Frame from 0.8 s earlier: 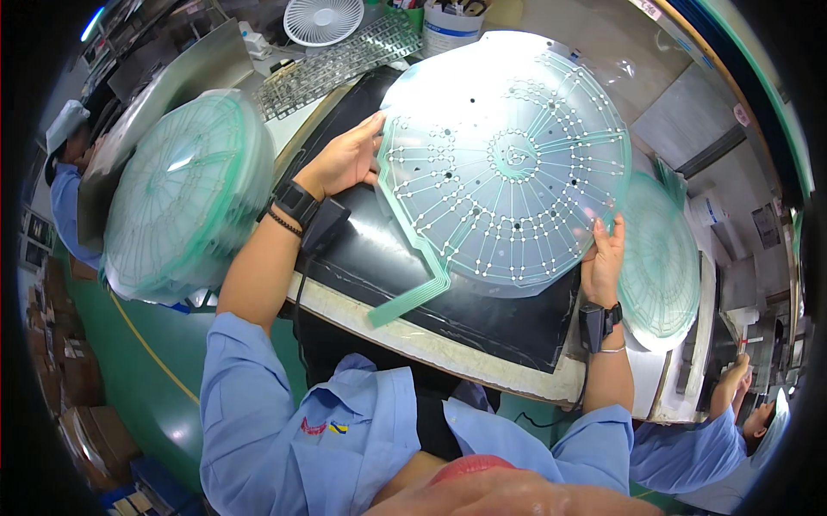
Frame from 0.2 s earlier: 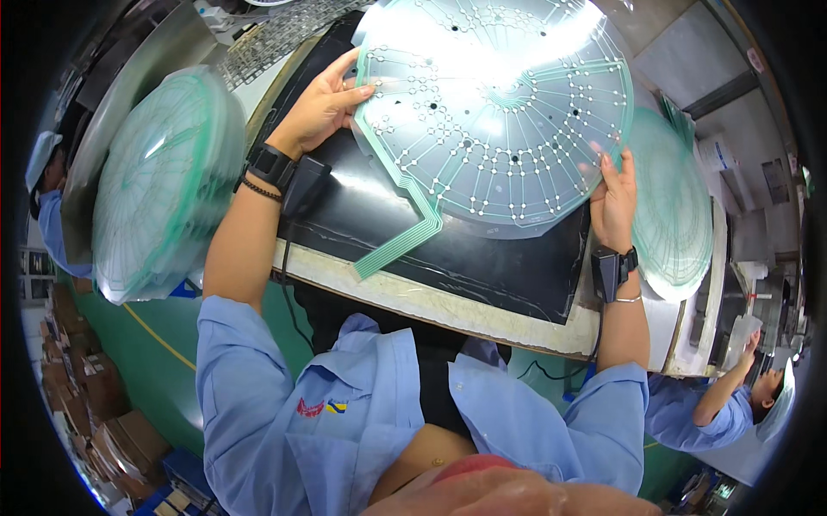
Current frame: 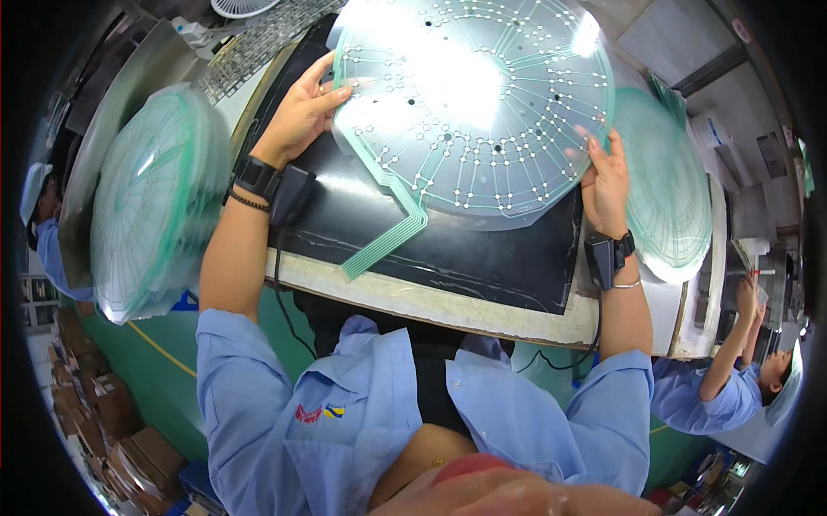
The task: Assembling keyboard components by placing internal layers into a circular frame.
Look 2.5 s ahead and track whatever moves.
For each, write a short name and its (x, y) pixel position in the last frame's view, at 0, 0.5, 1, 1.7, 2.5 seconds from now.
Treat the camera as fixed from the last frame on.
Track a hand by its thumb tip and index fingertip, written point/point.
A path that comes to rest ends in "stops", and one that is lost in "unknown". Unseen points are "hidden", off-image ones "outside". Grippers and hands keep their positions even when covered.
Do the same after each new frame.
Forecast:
translucent round circuit membrane with green ribbon tail: (476, 93) (473, 72) (474, 61) (476, 64) (469, 73)
left hand: (349, 90)/(349, 54) (334, 76)/(333, 45) (329, 72)/(325, 41) (328, 76)/(326, 43) (334, 76)/(335, 49)
right hand: (597, 140)/(596, 123) (590, 139)/(589, 120) (589, 138)/(592, 117) (623, 143)/(593, 114) (608, 136)/(581, 114)

